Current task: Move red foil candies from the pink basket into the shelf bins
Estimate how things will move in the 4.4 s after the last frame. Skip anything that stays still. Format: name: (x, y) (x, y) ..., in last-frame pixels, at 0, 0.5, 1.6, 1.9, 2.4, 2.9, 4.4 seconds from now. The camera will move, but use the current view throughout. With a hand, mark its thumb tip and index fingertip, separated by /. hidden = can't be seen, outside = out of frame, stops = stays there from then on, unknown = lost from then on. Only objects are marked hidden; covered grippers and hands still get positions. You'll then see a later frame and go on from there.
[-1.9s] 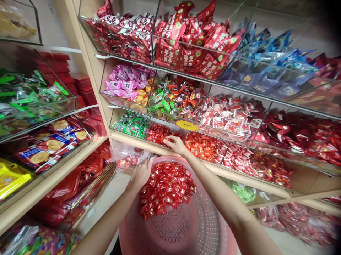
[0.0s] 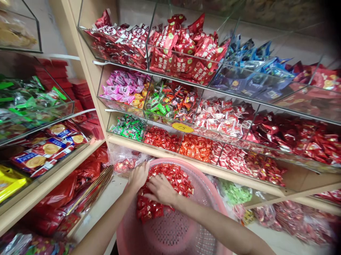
handful of red foil candies: (155, 190) (166, 142) (167, 144) (166, 144) (166, 143) hidden hidden
left hand: (149, 163)/(148, 166) (149, 163)/(148, 166) (149, 164)/(147, 167) (149, 163)/(148, 167) (149, 163)/(148, 166) (149, 163)/(147, 165) (140, 156)/(146, 164)
right hand: (145, 196)/(148, 187) (164, 146)/(164, 137) (166, 146)/(165, 140) (165, 144)/(164, 140) (166, 141)/(165, 135) (166, 142)/(164, 137) (141, 188)/(137, 185)

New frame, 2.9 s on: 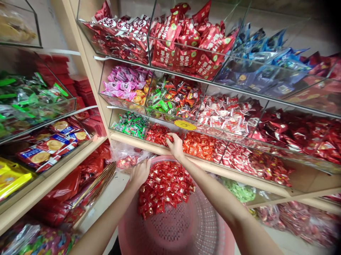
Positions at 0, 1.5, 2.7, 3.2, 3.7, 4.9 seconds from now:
pink plastic basket: (174, 216) (174, 215) (173, 214) (173, 212) (170, 209) (171, 210)
handful of red foil candies: hidden (145, 183) (155, 170) (164, 145) (161, 138) (162, 139)
left hand: (150, 160)/(149, 162) (142, 153)/(147, 161) (142, 154)/(148, 161) stops
right hand: (168, 139)/(166, 134) (142, 184)/(138, 181) (150, 174)/(148, 168) (160, 147)/(158, 144) (155, 142)/(158, 137) (160, 139)/(160, 137)

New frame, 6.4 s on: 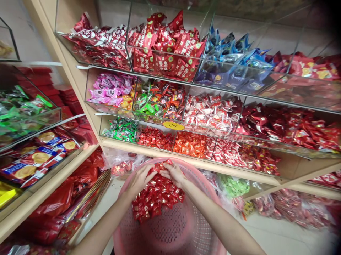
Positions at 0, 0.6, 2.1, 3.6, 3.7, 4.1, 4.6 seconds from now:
handful of red foil candies: (161, 169) (173, 163) hidden hidden hidden hidden hidden
left hand: (154, 173)/(156, 167) (148, 168)/(145, 167) (128, 160)/(131, 161) (133, 160)/(135, 164) stops
right hand: (163, 163)/(167, 163) (171, 158)/(174, 158) (134, 185)/(139, 185) (145, 202)/(143, 206) (146, 203)/(142, 206) (146, 205)/(141, 207) (146, 202)/(141, 204)

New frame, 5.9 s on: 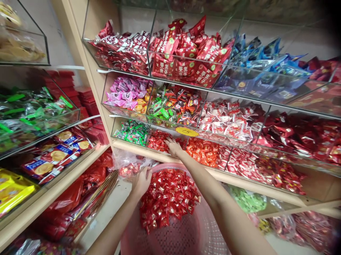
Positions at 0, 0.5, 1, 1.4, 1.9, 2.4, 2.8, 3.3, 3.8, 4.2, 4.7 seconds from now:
handful of red foil candies: hidden hidden hidden hidden hidden hidden hidden (165, 182) (168, 178) (168, 180) (170, 164)
right hand: (170, 149)/(164, 141) (168, 151)/(167, 146) (170, 150)/(168, 148) (167, 151)/(166, 150) (167, 150)/(166, 149) (166, 149)/(168, 149) (166, 185)/(166, 182) (161, 184)/(165, 182) (165, 179)/(166, 177) (165, 182)/(166, 177) (167, 163)/(167, 162)

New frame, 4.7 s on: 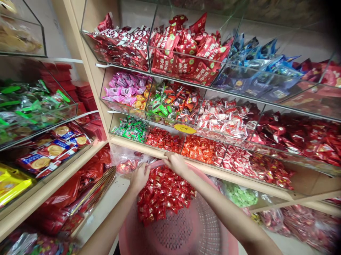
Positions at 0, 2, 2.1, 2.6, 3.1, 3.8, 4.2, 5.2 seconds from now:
handful of red foil candies: (167, 160) (167, 145) (167, 145) (168, 159) (172, 178) (166, 174) (162, 175) hidden
left hand: (149, 166)/(149, 166) (149, 167)/(149, 167) (149, 167)/(149, 167) (149, 166)/(150, 164) (163, 177)/(168, 171) (162, 171)/(161, 170) (162, 172)/(159, 168) (150, 166)/(149, 161)
right hand: (165, 159)/(165, 158) (161, 145)/(163, 145) (161, 146)/(162, 145) (164, 155)/(162, 151) (166, 173)/(164, 170) (167, 165)/(163, 168) (161, 177)/(159, 167) (183, 169)/(185, 169)

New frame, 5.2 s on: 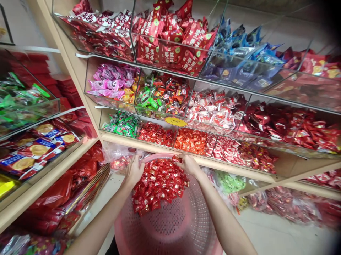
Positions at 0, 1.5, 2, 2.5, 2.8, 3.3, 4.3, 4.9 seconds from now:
right hand: (176, 161)/(177, 161) (193, 194)/(189, 196) (190, 192)/(187, 191) (194, 202)/(191, 201) (191, 192)/(188, 189) (189, 185)/(184, 182) (184, 181)/(191, 184) (186, 189)/(188, 187)

